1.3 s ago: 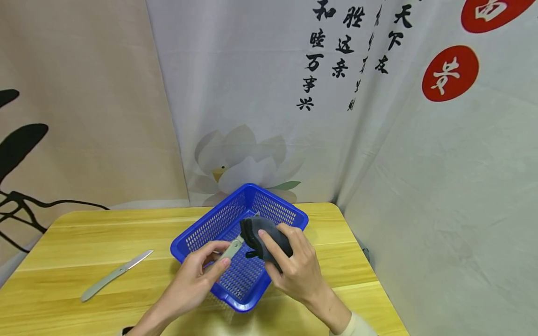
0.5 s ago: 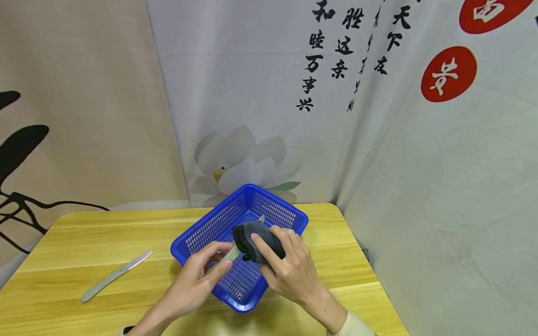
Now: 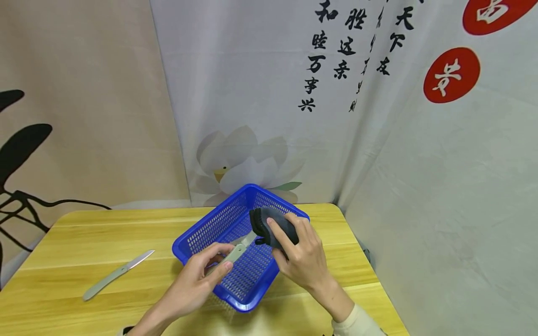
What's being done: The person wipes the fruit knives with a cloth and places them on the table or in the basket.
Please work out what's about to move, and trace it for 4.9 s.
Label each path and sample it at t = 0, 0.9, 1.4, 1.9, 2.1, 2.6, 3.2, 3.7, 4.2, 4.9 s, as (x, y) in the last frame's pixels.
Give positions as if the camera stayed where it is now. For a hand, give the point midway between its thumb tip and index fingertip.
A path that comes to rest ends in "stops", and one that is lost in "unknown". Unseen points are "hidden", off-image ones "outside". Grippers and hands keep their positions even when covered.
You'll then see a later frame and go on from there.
dark gray cloth: (273, 227) (255, 247) (261, 240) (283, 225) (293, 222) (290, 227) (257, 239) (255, 238) (277, 230) (255, 237)
pale green fruit knife: (238, 250) (231, 254) (236, 251) (239, 250) (235, 248) (228, 237) stops
left hand: (231, 257) (231, 252) (232, 256) (231, 257) (227, 254) (215, 243) stops
right hand: (269, 231) (253, 253) (258, 246) (279, 229) (287, 225) (284, 230) (253, 245) (251, 244) (273, 235) (254, 242)

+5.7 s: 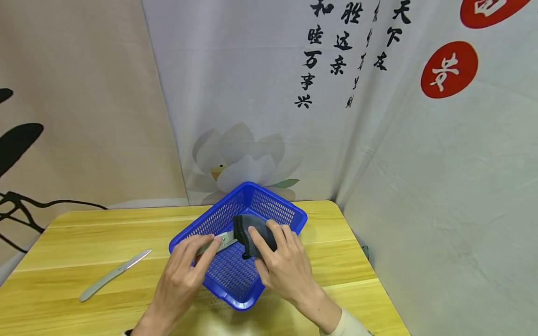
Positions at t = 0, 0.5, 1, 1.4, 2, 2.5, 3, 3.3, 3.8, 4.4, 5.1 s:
dark gray cloth: (255, 235) (278, 228) (264, 230) (242, 241) (250, 236) (275, 228) (279, 227) (248, 238) (248, 239) (280, 230) (242, 242)
right hand: (251, 241) (273, 233) (260, 235) (240, 247) (247, 242) (270, 233) (273, 232) (245, 245) (245, 245) (274, 235) (239, 247)

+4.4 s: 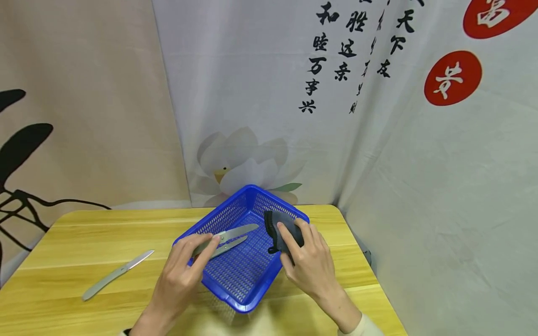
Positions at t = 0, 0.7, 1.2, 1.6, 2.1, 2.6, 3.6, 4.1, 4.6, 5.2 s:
dark gray cloth: (283, 231) (246, 242) (256, 238) (282, 231) (306, 239) (316, 245) (316, 249) (320, 252) stops
pale green fruit knife: (225, 236) (226, 247) (223, 247) (226, 243) (229, 232) (234, 226) (256, 274) stops
left hand: (205, 244) (211, 244) (206, 246) (206, 246) (217, 236) (226, 229) (213, 243) (134, 254) (117, 271) (109, 268)
right hand: (277, 236) (243, 248) (252, 244) (277, 236) (299, 241) (309, 247) (308, 253) (312, 256) stops

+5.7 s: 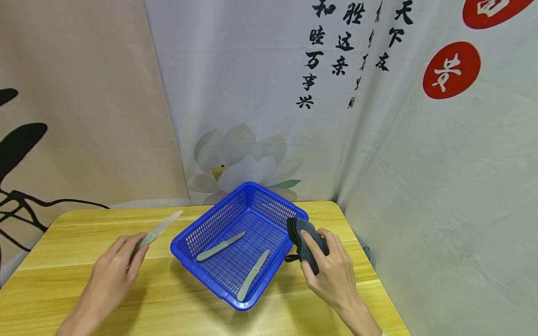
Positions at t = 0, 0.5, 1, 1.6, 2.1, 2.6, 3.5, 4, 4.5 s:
dark gray cloth: (306, 240) (261, 239) (244, 241) (265, 231) (274, 229) (242, 241) (274, 228) (263, 233) (246, 242)
pale green fruit knife: (151, 237) (211, 237) (220, 243) (225, 240) (222, 239) (218, 242) stops
left hand: (144, 241) (203, 237) (219, 243) (216, 242) (213, 241) (218, 241) (213, 242) (215, 241) (218, 243)
right hand: (298, 244) (257, 243) (241, 249) (262, 237) (270, 234) (239, 247) (268, 232) (259, 238) (243, 248)

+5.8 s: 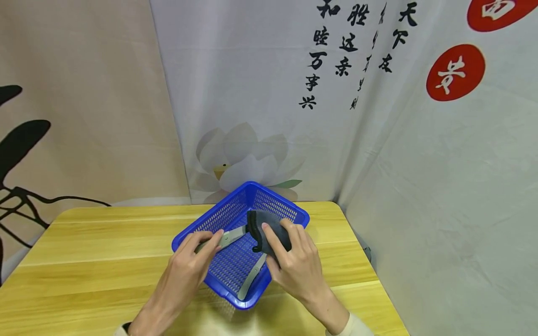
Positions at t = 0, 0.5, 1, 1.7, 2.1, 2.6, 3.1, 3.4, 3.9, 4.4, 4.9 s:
dark gray cloth: (268, 232) (244, 240) (258, 234) (274, 227) (243, 242) (253, 238) (275, 230) (289, 228) (282, 233) (251, 248) (252, 242)
pale green fruit knife: (226, 239) (221, 242) (226, 240) (222, 238) (219, 242) (226, 240) (226, 240) (223, 238) (227, 242) (228, 261) (230, 257)
left hand: (217, 240) (218, 241) (216, 242) (214, 239) (217, 241) (217, 242) (214, 242) (213, 241) (219, 246) (228, 249) (228, 252)
right hand: (264, 237) (241, 246) (255, 239) (268, 232) (241, 247) (249, 244) (271, 235) (281, 232) (276, 236) (248, 253) (249, 248)

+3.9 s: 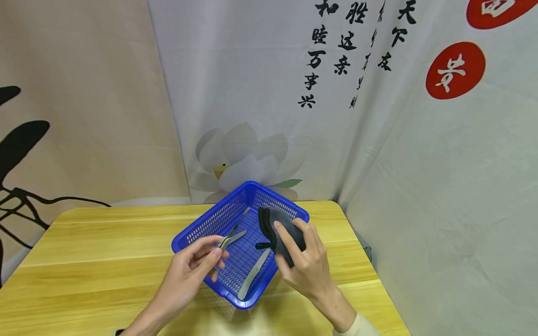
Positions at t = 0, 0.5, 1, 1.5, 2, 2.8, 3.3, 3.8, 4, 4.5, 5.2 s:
dark gray cloth: (281, 232) (250, 248) (251, 242) (263, 230) (277, 226) (255, 244) (273, 228) (268, 237) (252, 250) (254, 246) (279, 226)
pale green fruit knife: (225, 242) (227, 261) (228, 257) (233, 256) (230, 256) (232, 258) (235, 258) (233, 255) (229, 257) (233, 256) (234, 259)
left hand: (218, 246) (226, 249) (227, 252) (228, 259) (224, 258) (227, 260) (228, 262) (227, 258) (228, 256) (228, 258) (227, 261)
right hand: (274, 236) (247, 253) (248, 248) (259, 233) (270, 231) (251, 250) (268, 232) (264, 241) (249, 255) (251, 251) (274, 230)

